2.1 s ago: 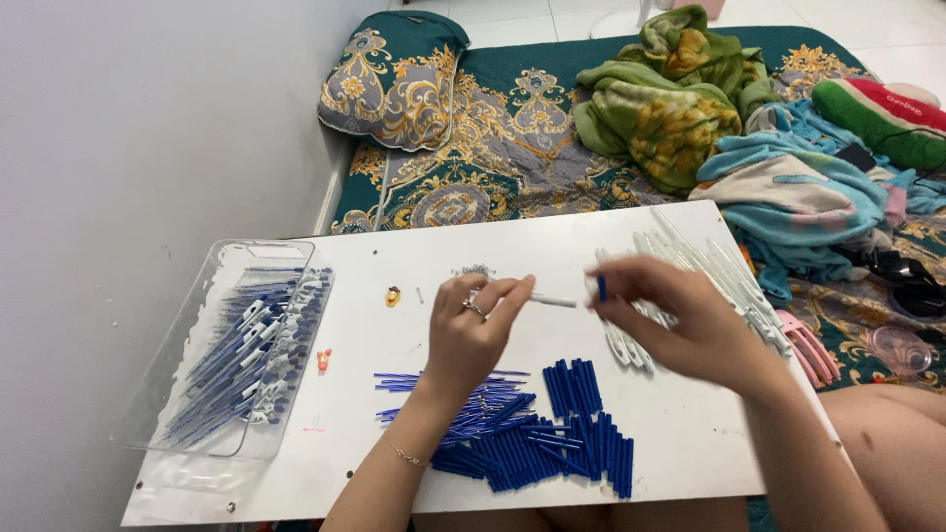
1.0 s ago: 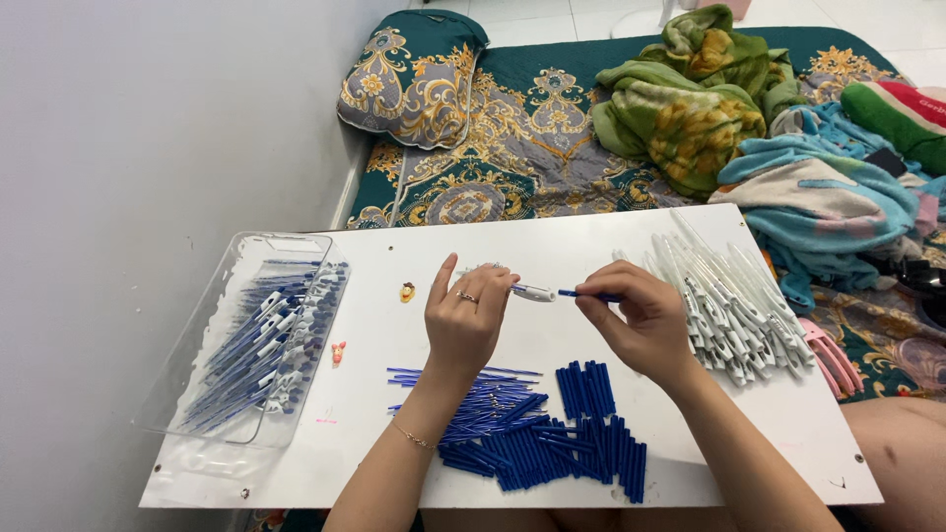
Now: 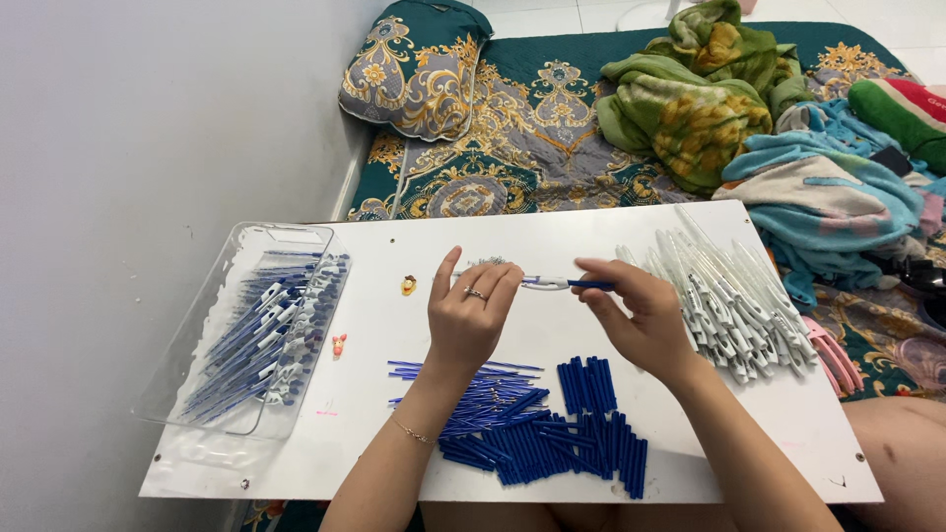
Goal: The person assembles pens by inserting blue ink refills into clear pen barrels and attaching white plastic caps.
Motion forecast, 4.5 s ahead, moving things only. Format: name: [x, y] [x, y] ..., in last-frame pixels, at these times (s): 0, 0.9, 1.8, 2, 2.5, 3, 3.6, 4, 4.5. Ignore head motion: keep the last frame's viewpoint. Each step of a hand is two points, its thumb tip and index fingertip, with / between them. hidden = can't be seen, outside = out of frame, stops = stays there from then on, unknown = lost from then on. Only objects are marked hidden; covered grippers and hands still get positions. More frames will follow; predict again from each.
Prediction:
clear pen barrel with white clip: [522, 281] [525, 281] [528, 290] [530, 290] [539, 292] [541, 292] [521, 268] [256, 287] hidden
blue plastic pen tube: [591, 285] [582, 282] [586, 289] [585, 290] [585, 288] [593, 289] [562, 265] hidden hidden
left hand: [513, 273]/[520, 272] [513, 273]/[523, 272] [520, 285]/[526, 278] [521, 284]/[525, 275] [532, 288]/[532, 279] [530, 287]/[535, 281] [492, 268]/[513, 261] [252, 315]/[250, 286] [350, 253]/[368, 255]
right hand: [586, 286]/[577, 267] [601, 273]/[586, 285] [593, 285]/[584, 284] [590, 288]/[582, 282] [594, 282]/[585, 282] [599, 286]/[598, 281] [580, 292]/[587, 264] [571, 296]/[570, 276] [552, 323]/[544, 322]

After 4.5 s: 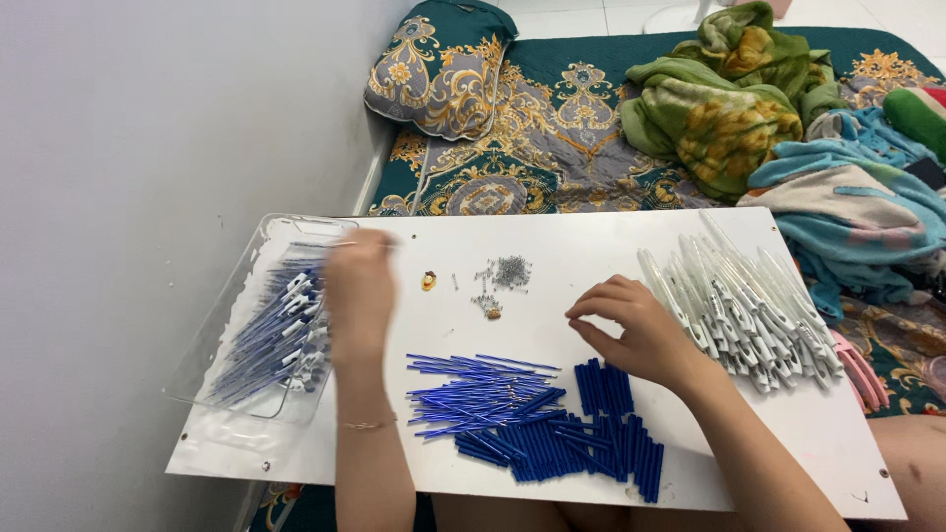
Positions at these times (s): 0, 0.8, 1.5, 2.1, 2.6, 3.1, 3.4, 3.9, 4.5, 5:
blue ink refill: [519, 362] [519, 356] [593, 286] [549, 295] [553, 295] [574, 303] [567, 316] [572, 315] [573, 330] [594, 314]
clear pen barrel with white clip: hidden hidden hidden hidden hidden hidden hidden [656, 274] [674, 259] [642, 273]
left hand: [376, 245]/[393, 248] [472, 299]/[480, 298] [548, 272]/[560, 278] [527, 263]/[535, 266] [528, 262]/[536, 266] [570, 283]/[576, 279] [573, 286]/[575, 276] [576, 287]/[575, 281] [588, 307]/[589, 300] [594, 313]/[591, 291]
right hand: [574, 321]/[566, 321] [547, 359]/[547, 356] [594, 285]/[591, 284] [558, 319]/[556, 314] [561, 317]/[557, 311] [598, 286]/[597, 285] [645, 300]/[664, 294] [644, 305]/[658, 302] [717, 230]/[701, 237] [673, 243]/[668, 242]

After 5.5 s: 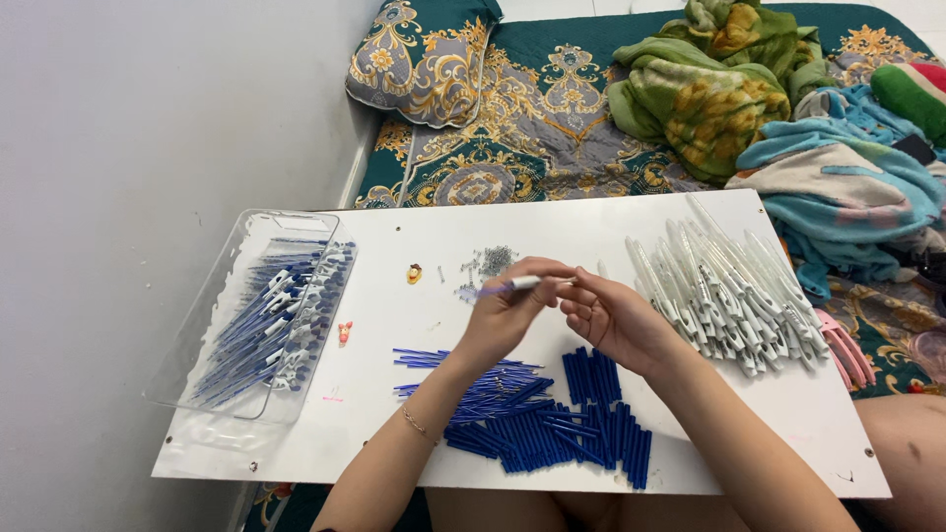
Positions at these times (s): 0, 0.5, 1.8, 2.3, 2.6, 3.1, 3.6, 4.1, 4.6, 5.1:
clear pen barrel with white clip: [506, 287] [491, 247] [534, 286] [537, 294] [545, 291] [533, 290] [533, 291] [542, 294] [532, 290] [531, 292]
blue plastic pen tube: hidden hidden [606, 260] [596, 270] [595, 282] [569, 308] [574, 302] [582, 300] [577, 289] [576, 291]
left hand: [559, 279]/[574, 268] [504, 247]/[528, 250] [561, 287]/[562, 276] [565, 289]/[561, 284] [568, 288]/[560, 283] [550, 279]/[539, 290] [548, 275]/[540, 291] [547, 283]/[547, 295] [535, 277]/[532, 267] [529, 277]/[534, 276]
right hand: [579, 274]/[561, 277] [575, 350]/[588, 348] [622, 253]/[616, 244] [607, 267]/[603, 259] [605, 275]/[604, 267] [584, 317]/[573, 315] [590, 304]/[580, 299] [581, 299]/[576, 290] [576, 288]/[568, 284] [579, 292]/[569, 288]

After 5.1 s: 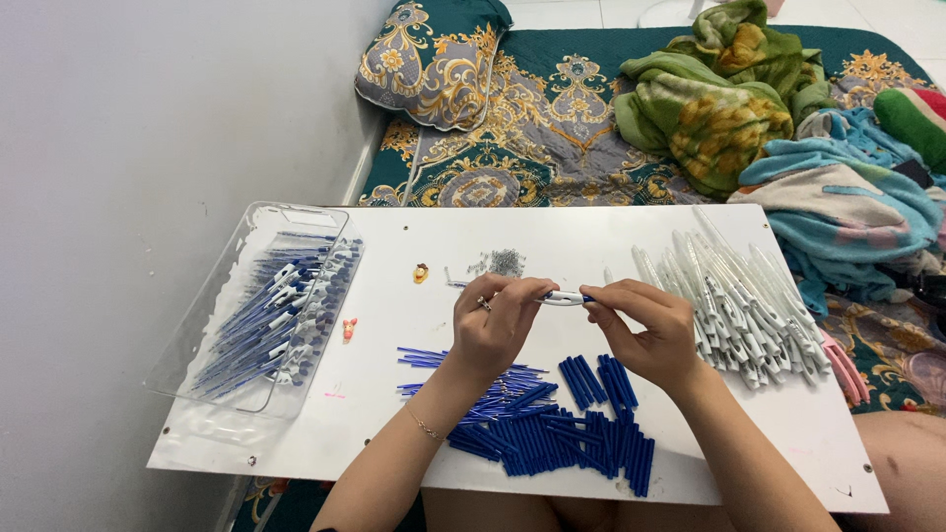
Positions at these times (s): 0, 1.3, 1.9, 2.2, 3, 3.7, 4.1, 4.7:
clear pen barrel with white clip: [544, 297] [296, 246] hidden hidden hidden hidden hidden hidden
blue plastic pen tube: [588, 299] [323, 235] hidden hidden hidden hidden hidden hidden
clear pen barrel with white clip: [608, 276] [608, 276] [608, 276] [610, 292] [556, 357] [577, 308] [606, 296] [655, 277]
blue ink refill: hidden hidden hidden hidden [513, 366] [531, 313] [539, 298] [617, 324]
left hand: [542, 282]/[549, 281] [291, 258]/[293, 245] [441, 269]/[457, 273] [462, 292]/[473, 294] [459, 290]/[475, 283] [460, 282]/[469, 275] [467, 284]/[472, 282] [472, 278]/[475, 279]
right hand: [591, 299]/[582, 295] [559, 321]/[547, 293] [564, 327]/[563, 327] [606, 308]/[609, 302] [550, 367]/[545, 362] [577, 322]/[565, 326] [583, 311]/[570, 302] [614, 267]/[600, 281]

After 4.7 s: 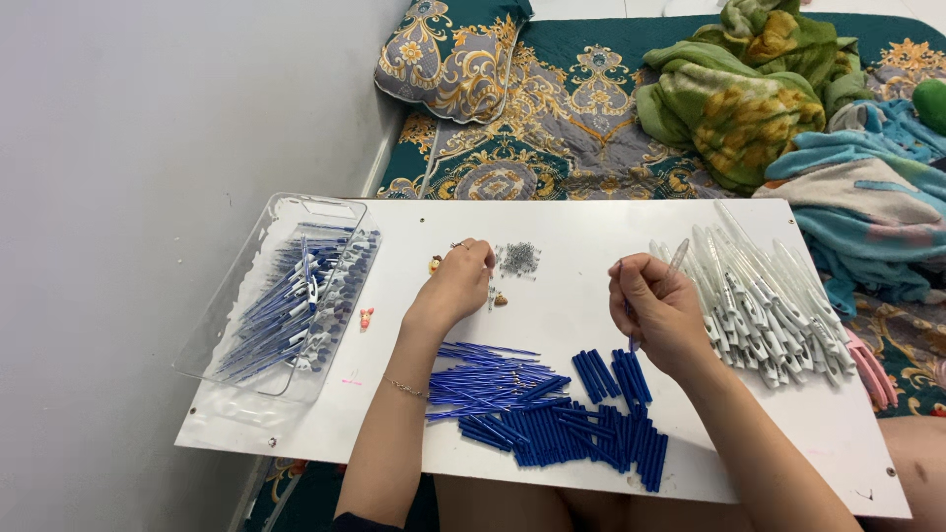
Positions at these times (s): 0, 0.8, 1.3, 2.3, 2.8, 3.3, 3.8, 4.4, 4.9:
clear pen barrel with white clip: [670, 270] [602, 297] [594, 304] [585, 310] [592, 300] [687, 283] [658, 285] [590, 281] [552, 281]
blue ink refill: [630, 318] [592, 288] [585, 298] [573, 288] [577, 293] [582, 296] [587, 312] [504, 271] [473, 207]
left hand: [485, 269]/[488, 271] [546, 295]/[553, 291] [556, 285]/[556, 283] [546, 268]/[543, 266] [584, 295]/[584, 290] [584, 303]/[588, 307] [588, 319]/[593, 299] [571, 288]/[586, 269] [536, 245]/[545, 247]
right hand: [628, 260]/[614, 274] [570, 303]/[570, 286] [588, 309]/[588, 304] [594, 307]/[588, 306] [574, 307]/[566, 314] [722, 244]/[644, 273] [670, 242]/[626, 284] [583, 278]/[580, 312] [608, 393]/[640, 385]

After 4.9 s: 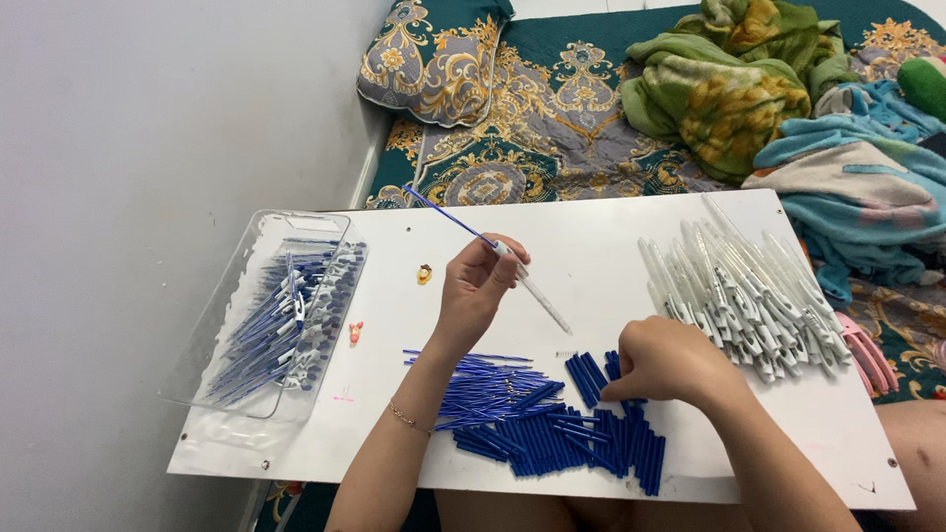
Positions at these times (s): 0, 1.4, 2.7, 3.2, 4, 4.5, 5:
clear pen barrel with white clip: [534, 290] [557, 299] [562, 301] [559, 306] [332, 240] hidden hidden
blue plastic pen tube: [615, 372] [638, 271] [606, 285] [599, 289] [378, 229] hidden hidden
left hand: [517, 253]/[527, 254] [571, 298]/[591, 282] [569, 298]/[589, 282] [552, 305]/[591, 279] [346, 251]/[369, 234] [335, 271]/[344, 253] [484, 312]/[486, 306]
right hand: [601, 397]/[633, 387] [642, 273]/[642, 255] [599, 294]/[597, 277] [601, 292]/[597, 281] [580, 303]/[586, 259] [565, 325]/[551, 320] [557, 352]/[560, 350]

